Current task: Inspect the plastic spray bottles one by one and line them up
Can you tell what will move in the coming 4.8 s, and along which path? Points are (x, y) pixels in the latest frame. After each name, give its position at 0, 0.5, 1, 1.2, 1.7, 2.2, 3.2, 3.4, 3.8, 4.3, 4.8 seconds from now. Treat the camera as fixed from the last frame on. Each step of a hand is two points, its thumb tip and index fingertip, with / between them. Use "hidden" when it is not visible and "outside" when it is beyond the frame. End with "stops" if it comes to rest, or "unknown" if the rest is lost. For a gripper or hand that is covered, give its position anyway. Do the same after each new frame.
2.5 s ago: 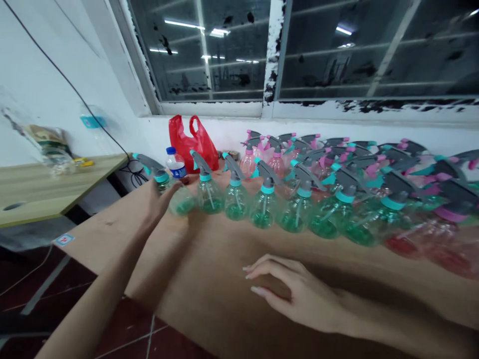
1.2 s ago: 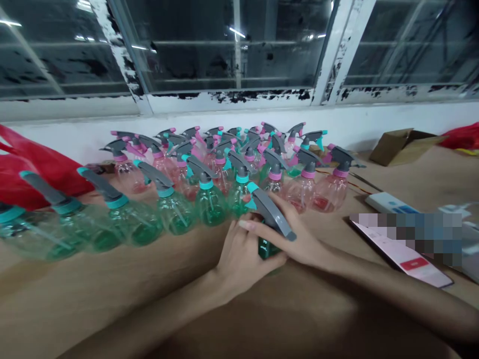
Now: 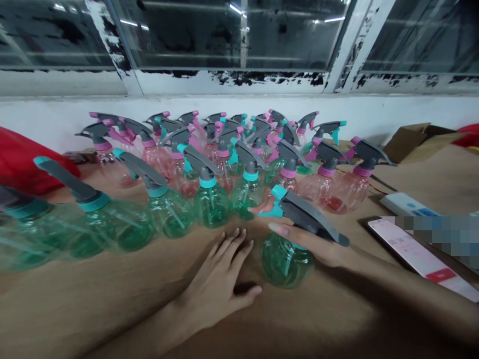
right hand: (270, 228)/(253, 204) (270, 228)/(254, 201) (271, 227)/(259, 212) (275, 222)/(270, 227) (272, 227)/(260, 210) (272, 227)/(262, 208) (272, 228)/(261, 208) (272, 229)/(262, 209) (272, 229)/(261, 209) (274, 221)/(273, 226) (275, 228)/(262, 210)

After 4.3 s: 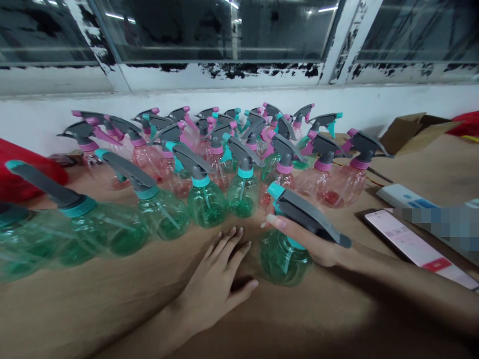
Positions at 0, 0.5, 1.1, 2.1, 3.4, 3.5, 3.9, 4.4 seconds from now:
right hand: (269, 220)/(269, 225) (270, 228)/(258, 209) (268, 229)/(257, 208) (267, 229)/(258, 204) (268, 225)/(260, 217) (268, 225)/(259, 215) (267, 224)/(253, 205) (269, 224)/(257, 206)

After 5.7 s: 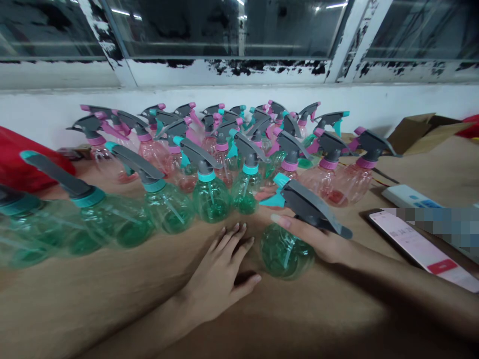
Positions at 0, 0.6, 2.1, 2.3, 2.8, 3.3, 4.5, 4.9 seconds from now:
green spray bottle with grey and teal trigger: (290, 242) (289, 243) (285, 241) (272, 244) (174, 292) (16, 339) outside outside
green spray bottle with grey and teal trigger: (19, 248) (19, 248) (19, 248) (19, 248) (19, 248) (19, 248) outside outside
left hand: (259, 278)/(253, 241) (259, 277)/(254, 241) (260, 280)/(255, 235) (267, 289)/(247, 233) (168, 350)/(140, 280) outside outside outside
right hand: (272, 220)/(266, 211) (272, 220)/(254, 213) (270, 221)/(257, 209) (249, 227)/(237, 207) (26, 340)/(36, 286) unknown

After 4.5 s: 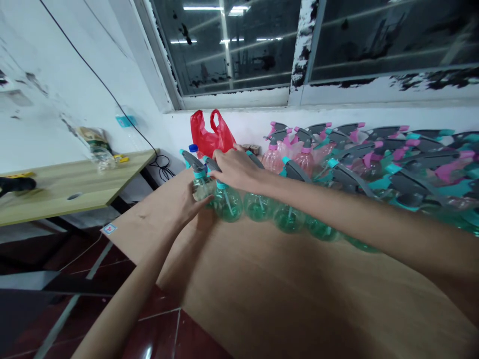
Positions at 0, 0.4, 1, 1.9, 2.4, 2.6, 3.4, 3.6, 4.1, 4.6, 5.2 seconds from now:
green spray bottle with grey and teal trigger: (225, 195) (229, 232) (341, 280) outside outside outside outside outside outside outside outside
left hand: (212, 195)/(200, 180) (197, 197)/(188, 186) (362, 325)/(338, 254) outside (442, 336)/(427, 278) (440, 336)/(426, 280) (442, 335)/(427, 280) (443, 334)/(427, 280) (442, 328)/(431, 281) (441, 327)/(432, 281) (443, 325)/(438, 283)
right hand: (212, 171)/(214, 162) (212, 204)/(212, 195) (382, 274)/(354, 236) outside outside outside outside outside outside outside outside

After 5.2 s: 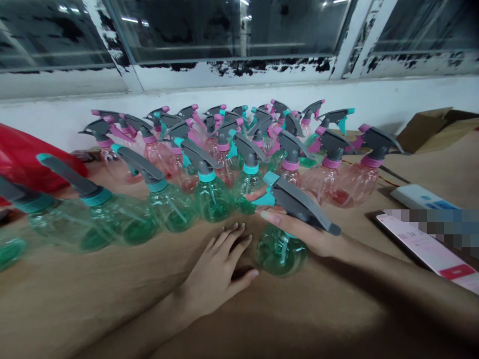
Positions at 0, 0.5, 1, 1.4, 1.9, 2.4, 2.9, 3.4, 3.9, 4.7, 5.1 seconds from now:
right hand: (265, 220)/(255, 200) (264, 220)/(255, 201) (263, 218)/(255, 202) (264, 219)/(256, 203) (264, 216)/(261, 211) (263, 214)/(258, 198) (264, 215)/(256, 195) (264, 214)/(254, 194) (264, 215)/(256, 196) (264, 215)/(256, 197) (264, 216)/(257, 201)

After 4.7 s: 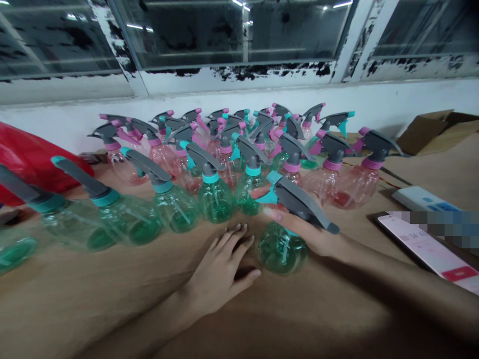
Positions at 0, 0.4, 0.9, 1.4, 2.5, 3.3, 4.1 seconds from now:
right hand: (267, 214)/(259, 198) (267, 216)/(260, 202) (267, 225)/(257, 208) stops

